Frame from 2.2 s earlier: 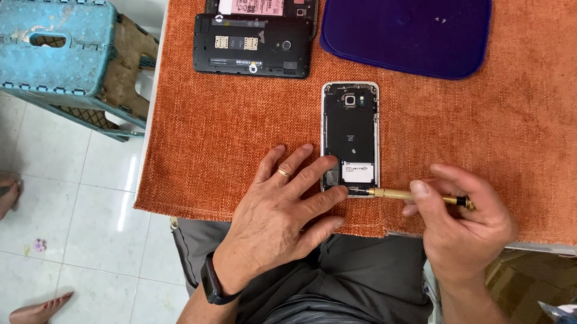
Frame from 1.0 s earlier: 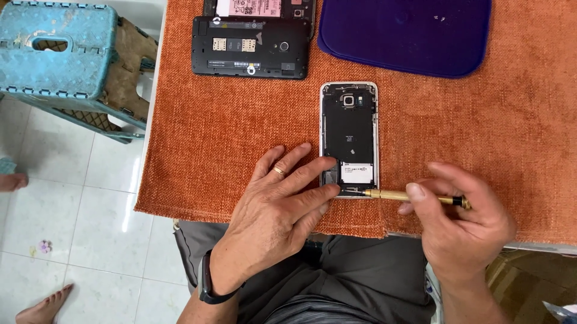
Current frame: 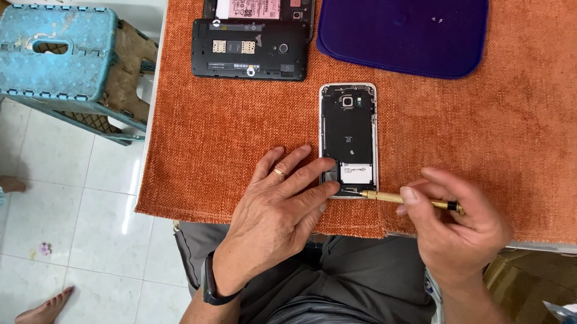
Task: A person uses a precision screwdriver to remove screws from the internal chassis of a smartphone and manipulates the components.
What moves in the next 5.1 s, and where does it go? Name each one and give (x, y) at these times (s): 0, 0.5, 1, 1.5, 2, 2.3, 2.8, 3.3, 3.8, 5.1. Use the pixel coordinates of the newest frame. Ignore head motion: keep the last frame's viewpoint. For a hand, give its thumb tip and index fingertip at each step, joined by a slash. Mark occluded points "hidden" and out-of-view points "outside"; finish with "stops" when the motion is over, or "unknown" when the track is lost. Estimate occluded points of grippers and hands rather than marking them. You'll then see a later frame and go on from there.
gold precision screwdriver: (402, 199) (390, 193) (363, 190) (377, 182) (371, 194) (374, 189) (363, 193) (368, 186) (344, 203) (343, 197)
left hand: (327, 201)/(338, 185) (295, 177)/(317, 174) (291, 168)/(287, 155) (279, 157)/(273, 170) (280, 164)/(287, 150) (283, 168)/(287, 155) (293, 168)/(292, 159) (299, 173)/(300, 170) (328, 211)/(321, 166) (323, 209)/(321, 166)
right hand: (406, 188)/(425, 173) (389, 193)/(383, 150) (369, 190)/(333, 154) (374, 174)/(362, 144) (362, 197)/(342, 167) (360, 188)/(354, 167) (362, 187)/(329, 161) (352, 179)/(345, 162) (342, 208)/(306, 184) (343, 193)/(311, 165)

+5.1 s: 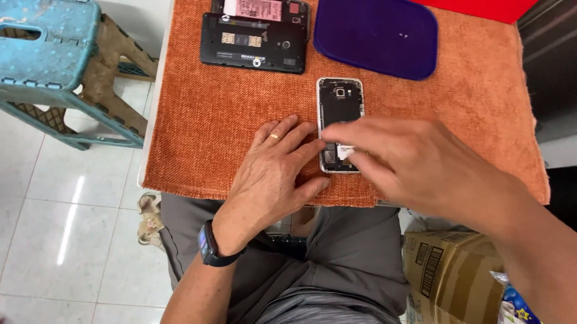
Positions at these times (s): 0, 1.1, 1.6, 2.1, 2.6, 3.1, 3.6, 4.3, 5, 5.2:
right hand: (353, 154)/(325, 132) (347, 139)/(335, 132) (360, 164)/(322, 141) (359, 146)/(334, 125) (357, 144)/(339, 129) (354, 170)/(322, 144) (362, 162)/(329, 139) (347, 151)/(341, 130) (341, 150)/(337, 127) (350, 161)/(327, 133)

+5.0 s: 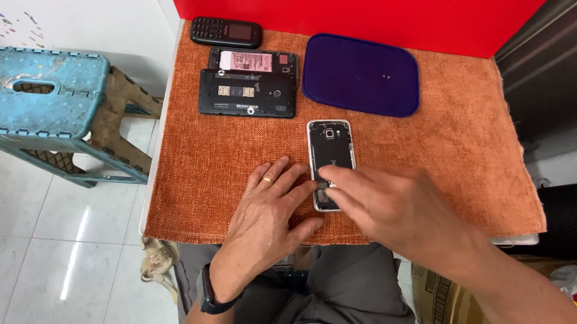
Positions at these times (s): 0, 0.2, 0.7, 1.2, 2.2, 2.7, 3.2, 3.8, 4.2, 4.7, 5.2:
right hand: (330, 193)/(325, 173) (340, 203)/(315, 179) (344, 197)/(312, 172) (342, 193)/(328, 166) (348, 195)/(319, 171) (340, 195)/(324, 157) (350, 197)/(318, 160) (336, 203)/(320, 162) (334, 192)/(334, 173) (356, 193)/(326, 168) (344, 194)/(325, 169)

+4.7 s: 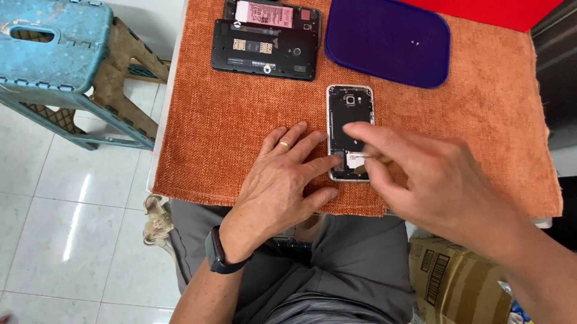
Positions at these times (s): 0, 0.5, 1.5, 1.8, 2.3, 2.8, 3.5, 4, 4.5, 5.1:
gold precision screwdriver: (373, 163) (373, 164) (369, 165) (371, 165) (370, 165) (399, 142) (423, 95) (405, 74) (384, 78) (378, 80)
left hand: (336, 191)/(339, 158) (336, 190)/(334, 154) (336, 191)/(336, 153) (335, 192)/(335, 154) (336, 191)/(335, 153) (335, 190)/(336, 155) (340, 191)/(337, 154) (342, 189)/(337, 155) (346, 182)/(338, 151) (346, 182)/(338, 152)
right hand: (378, 161)/(351, 131) (366, 160)/(349, 133) (358, 175)/(339, 137) (354, 175)/(339, 133) (368, 166)/(341, 132) (401, 142)/(391, 100) (436, 74)/(439, 49) (418, 49)/(416, 25) (388, 58)/(385, 36) (378, 65)/(378, 42)

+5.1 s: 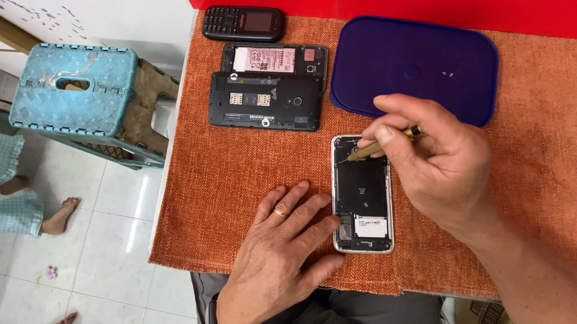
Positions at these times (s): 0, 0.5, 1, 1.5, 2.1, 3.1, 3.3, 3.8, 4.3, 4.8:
gold precision screwdriver: (379, 146) (377, 150) (391, 142) (368, 152) (356, 148) (358, 150) (374, 137) (382, 132) (382, 137) (380, 137)
right hand: (379, 128)/(377, 101) (376, 138)/(376, 108) (399, 118)/(400, 75) (365, 138)/(357, 91) (347, 127)/(337, 87) (351, 133)/(340, 94) (380, 110)/(369, 77) (389, 101)/(386, 73) (392, 105)/(385, 75) (387, 105)/(381, 78)

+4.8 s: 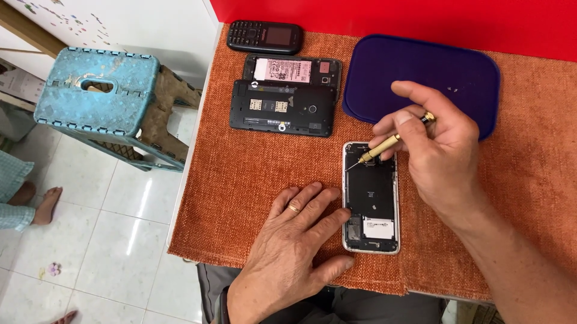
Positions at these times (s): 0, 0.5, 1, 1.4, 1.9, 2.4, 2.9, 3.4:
gold precision screwdriver: (389, 142) (372, 158) (365, 157) (361, 156) (355, 160) (359, 160) (370, 152) hidden
left hand: (353, 262)/(347, 212) (351, 262)/(346, 212) (348, 263)/(346, 214) (345, 266)/(344, 218) (342, 265)/(341, 222) (344, 264)/(341, 223) (341, 264)/(342, 228) (349, 259)/(348, 214)
right hand: (397, 113)/(392, 89) (376, 144)/(360, 115) (342, 145)/(334, 134) (355, 141)/(340, 120) (341, 147)/(337, 123) (360, 153)/(332, 115) (365, 147)/(335, 100) (348, 148)/(321, 108)

